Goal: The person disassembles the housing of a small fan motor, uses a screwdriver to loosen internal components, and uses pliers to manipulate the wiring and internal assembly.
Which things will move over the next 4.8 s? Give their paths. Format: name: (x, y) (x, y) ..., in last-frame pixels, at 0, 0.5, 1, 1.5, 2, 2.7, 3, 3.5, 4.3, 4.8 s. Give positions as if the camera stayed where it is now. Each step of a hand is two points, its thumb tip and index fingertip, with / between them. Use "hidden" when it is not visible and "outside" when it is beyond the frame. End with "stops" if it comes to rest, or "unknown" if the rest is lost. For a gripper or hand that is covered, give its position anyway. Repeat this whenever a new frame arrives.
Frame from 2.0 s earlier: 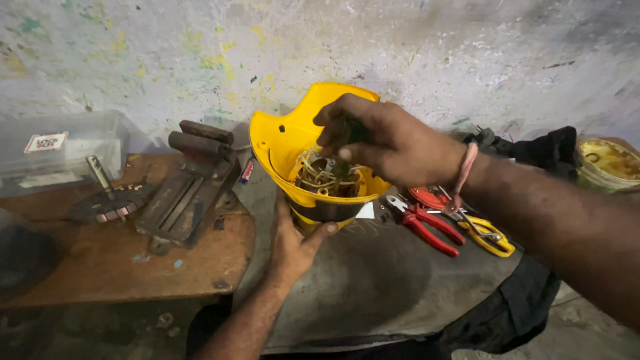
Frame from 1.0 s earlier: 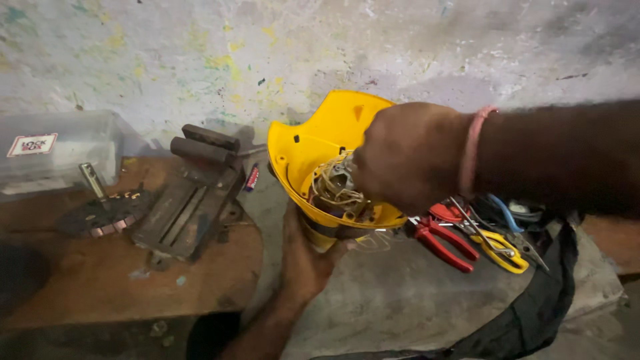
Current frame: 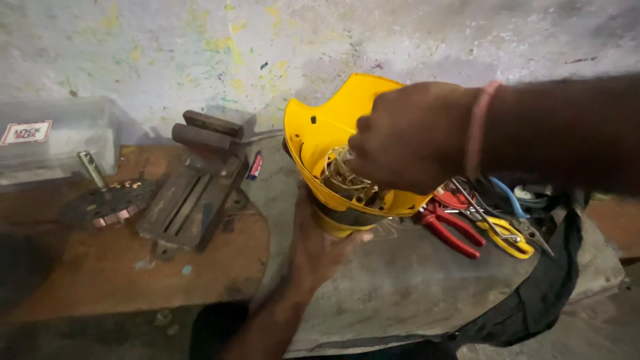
yellow motor housing: (348, 158) (352, 150) (349, 153) (350, 153) (354, 151) (354, 150) (359, 150) (347, 146) (357, 151) (356, 160)
left hand: (369, 232)/(319, 174) (377, 226)/(316, 170) (377, 231)/(314, 172) (375, 229)/(322, 173) (380, 231)/(330, 174) (377, 225)/(326, 171) (377, 223)/(330, 172) (376, 233)/(326, 177) (382, 222)/(336, 171) (380, 228)/(324, 171)
right hand: (393, 181)/(387, 159) (411, 174)/(415, 152) (394, 168)/(399, 149) (383, 181)/(385, 158) (408, 181)/(412, 162) (395, 167)/(405, 148) (403, 174)/(407, 156) (355, 189)/(356, 173) (411, 81)/(405, 135) (354, 130)/(372, 130)

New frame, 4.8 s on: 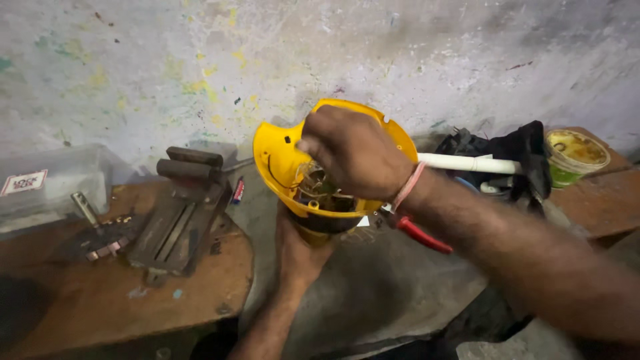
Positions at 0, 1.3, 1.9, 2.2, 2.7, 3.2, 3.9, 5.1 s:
yellow motor housing: (322, 172) (326, 167) (334, 166) (321, 169) (353, 255) (326, 195) (317, 170) (304, 166)
green-handled screwdriver: hidden hidden (476, 90) (436, 139) (465, 214) (411, 181) (384, 153) (401, 226)
round black wired rotary switch: hidden hidden (376, 172) (368, 173) (421, 279) (366, 223) (349, 191) (355, 188)
left hand: (349, 232)/(293, 186) (347, 231)/(300, 194) (265, 175)/(268, 173) (279, 176)/(291, 178) (307, 327)/(303, 271) (278, 234)/(285, 195) (285, 202)/(274, 163) (270, 205)/(267, 179)
right hand: (301, 145)/(320, 144) (366, 178)/(372, 162) (453, 114)/(482, 106) (411, 145)/(397, 153) (443, 254)/(428, 226) (384, 206)/(375, 190) (366, 172)/(363, 163) (394, 223)/(404, 207)

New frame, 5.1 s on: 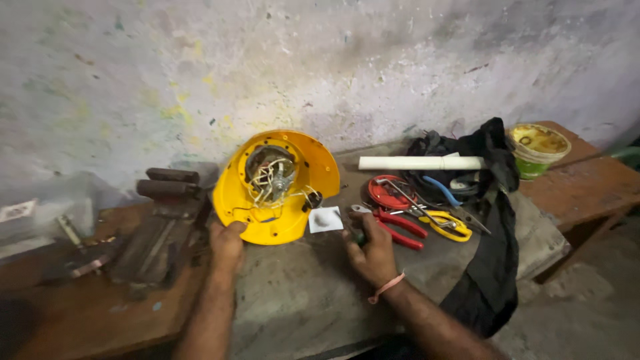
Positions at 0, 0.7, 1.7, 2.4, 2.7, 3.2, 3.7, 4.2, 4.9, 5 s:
green-handled screwdriver: (357, 234) (352, 212) (345, 237) stops
red-handled cutting pliers: (392, 226) (392, 226) (378, 216) (379, 234) stops
blue-handled needle-nose pliers: (455, 204) (455, 204) (455, 204) (455, 204) (455, 204) (455, 204) (455, 204) (455, 204) (464, 194) (468, 182)
left hand: (246, 224)/(242, 201) (247, 222)/(241, 202) (247, 219)/(238, 196) (246, 218)/(235, 191) (247, 218)/(237, 192) (225, 215)/(204, 204) (315, 278)/(319, 278) (278, 243)/(283, 245) (278, 254)/(283, 240) (278, 253)/(284, 241)
right hand: (347, 231)/(355, 216) (354, 241)/(352, 218) (392, 236)/(398, 229) (353, 233)/(349, 222) (351, 230)/(351, 223) (374, 251)/(374, 244) (318, 288)/(324, 279) (456, 216)/(470, 210) (493, 200)/(495, 205) (505, 188)/(499, 196)

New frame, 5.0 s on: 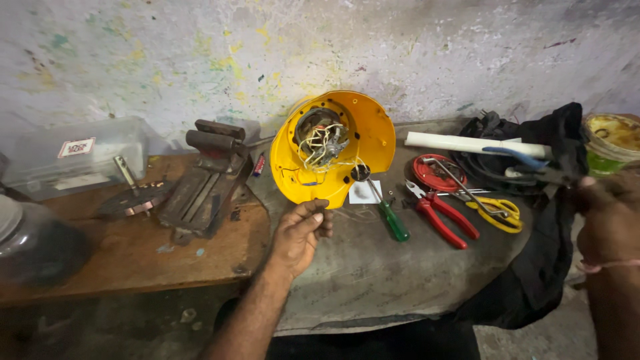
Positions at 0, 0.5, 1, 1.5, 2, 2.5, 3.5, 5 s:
blue-handled needle-nose pliers: (535, 166) (431, 243) (384, 225) (350, 216) (343, 215) (353, 209) (363, 202) (395, 194)
round black wired rotary switch: (360, 173) (360, 173) (360, 173) (360, 173) (360, 173) (360, 173) (360, 173) (351, 190)
left hand: (318, 217)/(324, 206) (320, 223)/(324, 215) (322, 222)/(326, 213) (289, 176)/(292, 172) (313, 167)/(314, 167) (329, 163)/(331, 166) (335, 158)/(335, 162) (362, 201)/(361, 182)
right hand: (584, 177)/(572, 186) (430, 211)/(418, 223) (374, 260)/(375, 222) (353, 245)/(343, 233) (346, 248)/(337, 235) (358, 242)/(343, 231) (374, 233)/(355, 223) (391, 220)/(379, 212)

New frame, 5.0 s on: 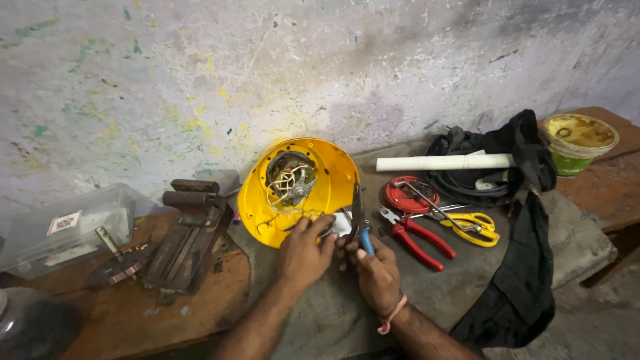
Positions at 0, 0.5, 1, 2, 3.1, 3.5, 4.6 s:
blue-handled needle-nose pliers: (362, 228) (339, 212) (328, 193) (330, 192) (329, 189) (331, 192) (392, 217)
round black wired rotary switch: (324, 228) (278, 259) (290, 254) stops
left hand: (334, 238)/(331, 219) (286, 282)/(289, 268) (286, 282)/(283, 263) (287, 282)/(281, 264) (270, 243)/(254, 225) (270, 242)/(257, 228) (269, 240)/(259, 228)
right hand: (362, 254)/(351, 248) (339, 228)/(333, 236) (325, 208)/(322, 215) (326, 206)/(323, 213) (327, 202)/(323, 210) (326, 208)/(323, 214) (392, 243)/(401, 228)

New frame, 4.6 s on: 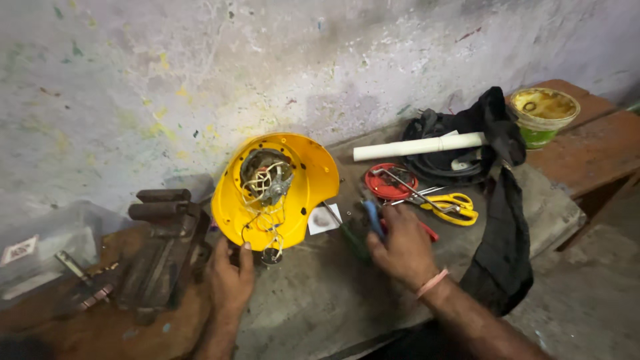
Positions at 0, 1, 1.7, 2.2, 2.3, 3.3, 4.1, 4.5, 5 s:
green-handled screwdriver: (348, 235) (372, 237) (311, 184) (315, 184) (315, 184) (311, 185) stops
blue-handled needle-nose pliers: (371, 211) (370, 224) stops
left hand: (249, 245)/(236, 234) (236, 248)/(214, 232) (238, 232)/(229, 210) (238, 232)/(230, 213) (238, 232)/(230, 213) (237, 231)/(229, 212) (240, 237)/(231, 214) stops
right hand: (374, 235)/(382, 219) (376, 261)/(382, 247) (319, 200)/(319, 189) (323, 200)/(323, 188) (322, 200)/(322, 189) (319, 210)/(314, 199) (318, 199)/(323, 189) (319, 199)/(325, 185) (312, 203)/(323, 188)

